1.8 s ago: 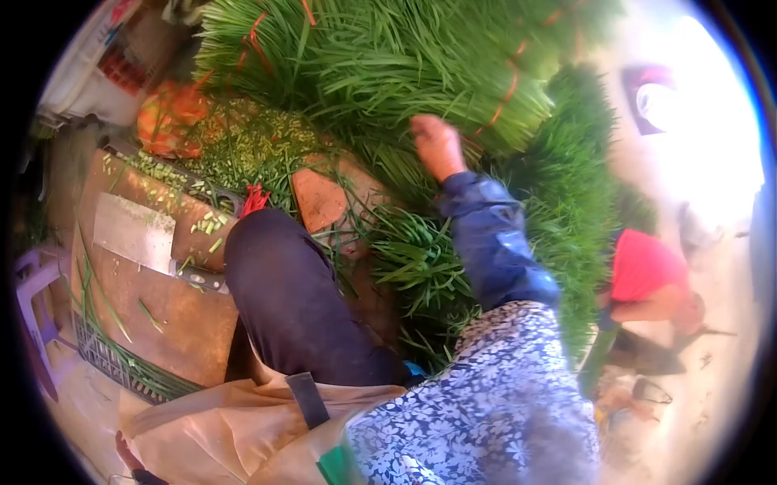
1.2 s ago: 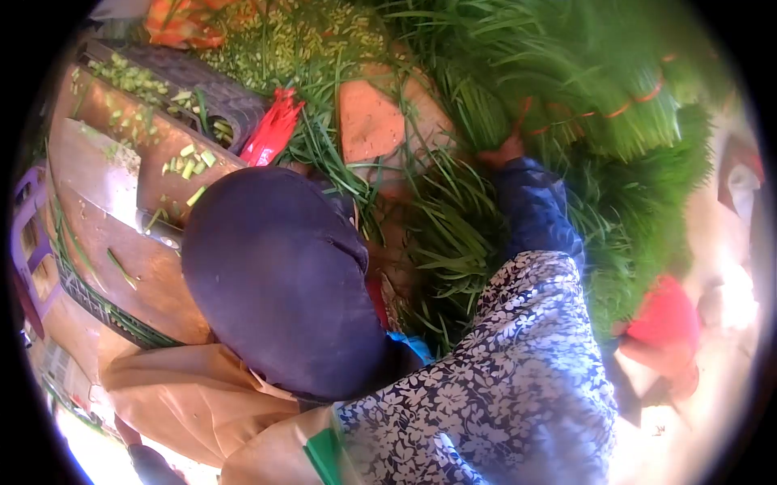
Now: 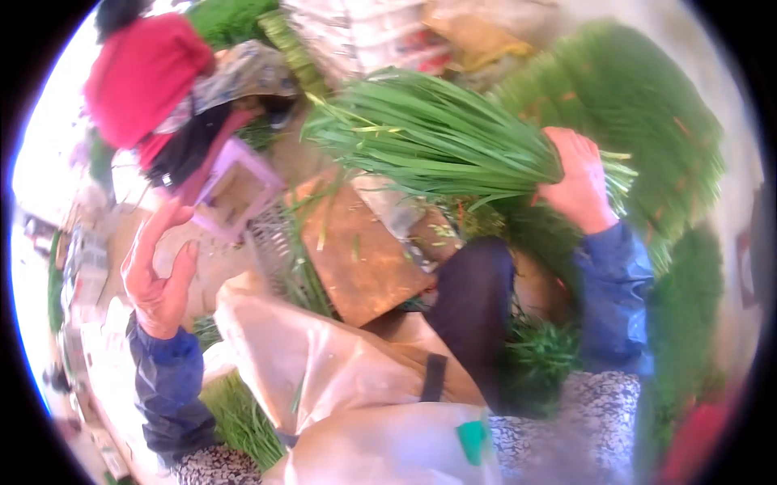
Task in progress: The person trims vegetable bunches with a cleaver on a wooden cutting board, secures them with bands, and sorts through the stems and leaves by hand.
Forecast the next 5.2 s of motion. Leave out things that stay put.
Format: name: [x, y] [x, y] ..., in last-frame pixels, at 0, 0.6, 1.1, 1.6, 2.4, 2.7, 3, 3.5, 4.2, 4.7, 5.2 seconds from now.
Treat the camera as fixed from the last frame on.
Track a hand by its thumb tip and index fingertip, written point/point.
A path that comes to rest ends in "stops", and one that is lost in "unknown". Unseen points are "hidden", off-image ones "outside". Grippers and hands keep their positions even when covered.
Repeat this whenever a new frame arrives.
bunch of garlic chives tied with a red band: [467, 143] [329, 240] [322, 236] [323, 249] [317, 247] [316, 246] [314, 245] [329, 244] [324, 239] [332, 234] [319, 239]
steel cleaver: [391, 212] [391, 212] [402, 196] [427, 169] [398, 193] [396, 190] [390, 186] [413, 194] [444, 179] [399, 201] [405, 178]
left hand: [185, 241]/[174, 195] [317, 218]/[300, 171] [347, 234]/[328, 180] [373, 247]/[357, 192] [380, 230]/[361, 206] [381, 229]/[365, 203] [383, 227]/[367, 204] [396, 234]/[381, 208] [399, 233]/[382, 204] [380, 236]/[372, 210] [377, 235]/[364, 202]
right hand: [546, 179]/[545, 132] [362, 229]/[348, 209] [413, 247]/[407, 217] [440, 192]/[442, 191] [416, 218]/[423, 214] [415, 214]/[425, 210] [405, 208]/[416, 207] [428, 223]/[435, 222] [452, 212]/[456, 208] [415, 222]/[420, 222] [424, 208]/[424, 197]

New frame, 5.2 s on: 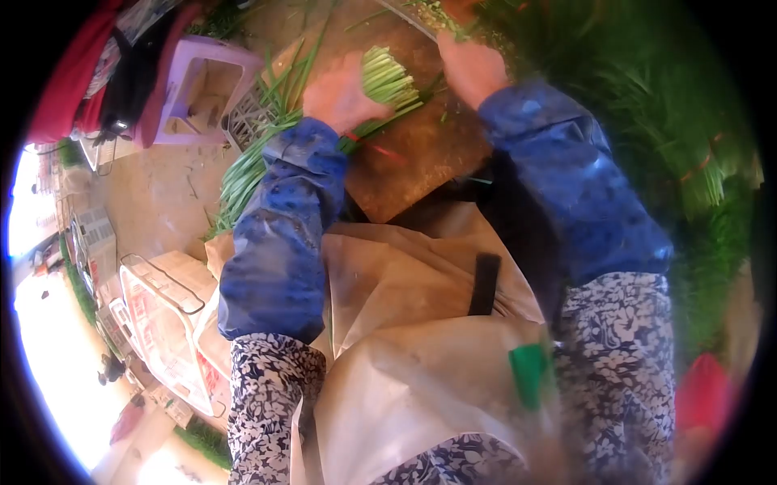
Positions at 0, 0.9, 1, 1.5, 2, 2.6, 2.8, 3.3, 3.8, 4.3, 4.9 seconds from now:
bunch of garlic chives tied with a red band: [303, 124] [287, 217] [282, 224] [277, 238] [292, 221] [290, 233] [288, 227] [286, 226] [290, 247] [283, 257] [288, 257]
steel cleaver: [415, 22] [402, 72] stops
left hand: [386, 103]/[358, 60] [198, 336]/[185, 327] [193, 331]/[183, 319] [287, 306]/[240, 243] [293, 298]/[259, 235] [278, 262]/[247, 224] [279, 261]/[242, 224] [274, 267]/[228, 236] [274, 275]/[220, 245] [275, 274]/[214, 239] [266, 266]/[211, 238]
right hand: [447, 59]/[446, 46] [342, 214]/[304, 190] [335, 220]/[295, 210] [340, 226]/[300, 217] [341, 275]/[318, 272] [342, 270]/[321, 259] [340, 279]/[320, 262] [329, 283]/[304, 247] [363, 289]/[331, 257] [346, 270]/[325, 252] [305, 234]/[290, 224]

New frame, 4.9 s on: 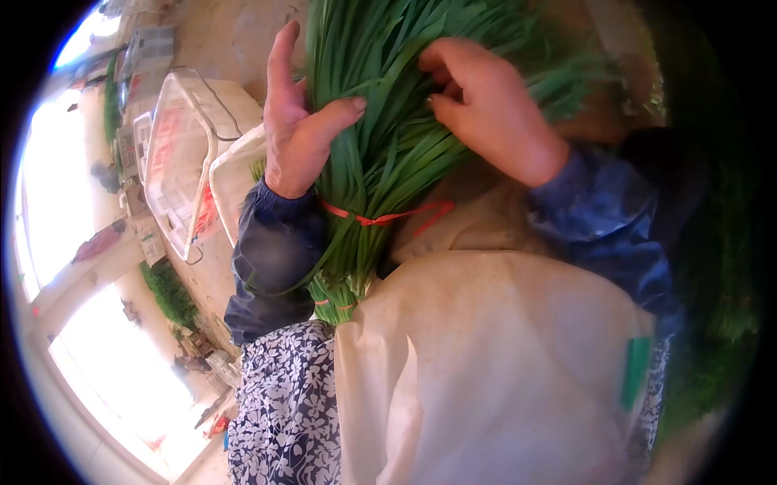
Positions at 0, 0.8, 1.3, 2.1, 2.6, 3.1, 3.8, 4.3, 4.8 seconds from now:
bunch of garlic chives tied with a red band: [395, 109] [389, 117] [387, 130] [421, 129] [454, 83] [468, 113] [444, 134] [417, 141] [415, 135]
left hand: [355, 101]/[292, 29] [369, 109]/[317, 34] [373, 244]/[327, 142] [370, 232]/[344, 144] [349, 243]/[360, 177] [411, 177]/[399, 75] [408, 152]/[386, 96] [402, 164]/[363, 99] [391, 247]/[355, 131]
right hand: [439, 96]/[428, 68] [411, 120]/[404, 106] [413, 129]/[399, 118] [705, 107]/[706, 81] [510, 163]/[484, 133] [550, 190]/[532, 176] [492, 130]/[484, 103] [458, 156]/[457, 151] [456, 177]/[429, 149]

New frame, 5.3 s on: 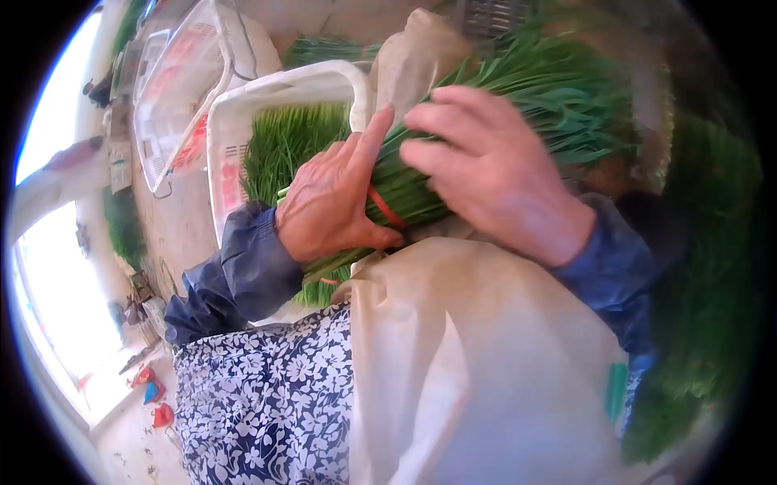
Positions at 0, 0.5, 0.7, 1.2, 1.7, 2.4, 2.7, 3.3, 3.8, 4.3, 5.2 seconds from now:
bunch of garlic chives tied with a red band: [461, 158] [443, 149] [429, 150] [438, 155] [449, 162] [503, 117] [536, 128] [564, 120] [537, 133] [579, 115] [581, 101]
left hand: [392, 230]/[381, 106] [356, 228]/[354, 140] [341, 200]/[346, 168] [351, 209]/[351, 202] [344, 199]/[345, 192] [358, 190]/[357, 176] [304, 174]/[299, 175] [467, 83]/[497, 43] [411, 200]/[432, 164] [388, 97]/[385, 93] [444, 188]/[491, 68]
right hand: [451, 170]/[427, 144] [405, 189]/[400, 175] [401, 189]/[394, 178] [441, 207]/[443, 206] [667, 145]/[672, 113] [484, 195]/[458, 172] [473, 201]/[457, 160] [537, 189]/[523, 145] [537, 194]/[518, 160] [541, 194]/[529, 141] [571, 205]/[559, 173]

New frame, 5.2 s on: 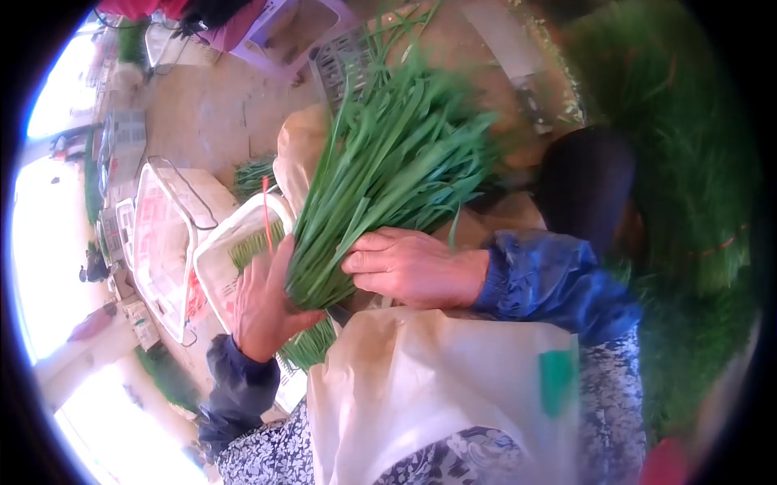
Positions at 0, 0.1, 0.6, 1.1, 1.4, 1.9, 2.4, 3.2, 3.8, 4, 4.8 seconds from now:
bunch of garlic chives tied with a red band: [364, 194] [370, 199] [388, 203] [376, 208] [331, 202] [347, 216] [348, 225] [274, 260] [82, 202] [119, 239] [304, 240]
left hand: [310, 316]/[285, 238] [320, 304]/[293, 218] [343, 292]/[322, 199] [319, 302]/[303, 243] [302, 284]/[261, 223] [321, 274]/[283, 208] [324, 272]/[325, 204] [235, 308]/[246, 258] [60, 233]/[50, 173] [106, 251]/[102, 112] [326, 235]/[279, 182]
right hand: [381, 290]/[354, 278] [388, 294]/[361, 286] [487, 225]/[470, 225] [455, 234]/[432, 223] [464, 240]/[444, 226] [521, 190]/[508, 177] [381, 207]/[326, 118] [362, 278]/[327, 225] [204, 172]/outside [149, 210]/outside [327, 173]/[315, 147]

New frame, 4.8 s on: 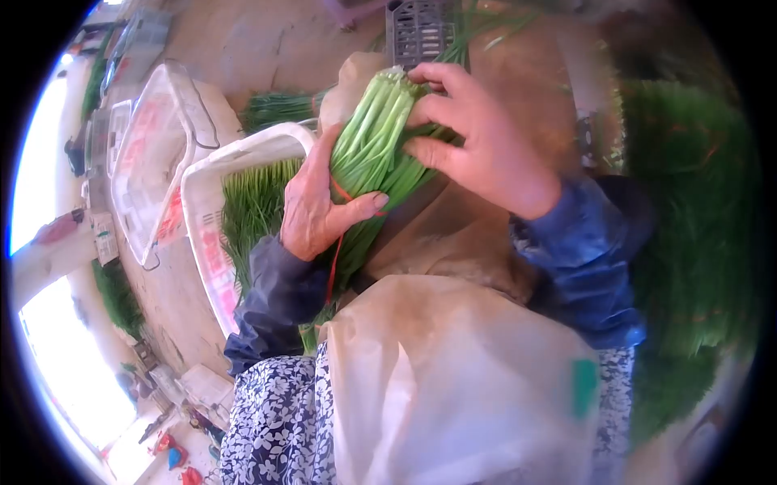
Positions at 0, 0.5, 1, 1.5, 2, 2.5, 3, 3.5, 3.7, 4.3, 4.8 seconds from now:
bunch of garlic chives tied with a red band: [362, 200] [369, 193] [369, 187] [370, 189] [379, 177] [374, 191] [357, 193] [344, 198] [346, 200] [356, 183] [371, 165]
left hand: [386, 201]/[341, 126] [388, 196]/[344, 128] [387, 193]/[348, 128] [391, 213]/[346, 124] [386, 222]/[344, 126] [361, 238]/[356, 141] [361, 241]/[324, 144] [346, 244]/[323, 167] [347, 242]/[329, 168] [374, 212]/[331, 108] [393, 192]/[363, 100]
right hand: [418, 140]/[417, 108] [525, 85]/[523, 73] [429, 163]/[419, 144] [471, 100]/[471, 85] [451, 153]/[461, 139] [523, 92]/[516, 70] [498, 118]/[484, 77] [509, 126]/[498, 90] [447, 136]/[433, 116] [440, 119]/[420, 100] [483, 134]/[460, 89]

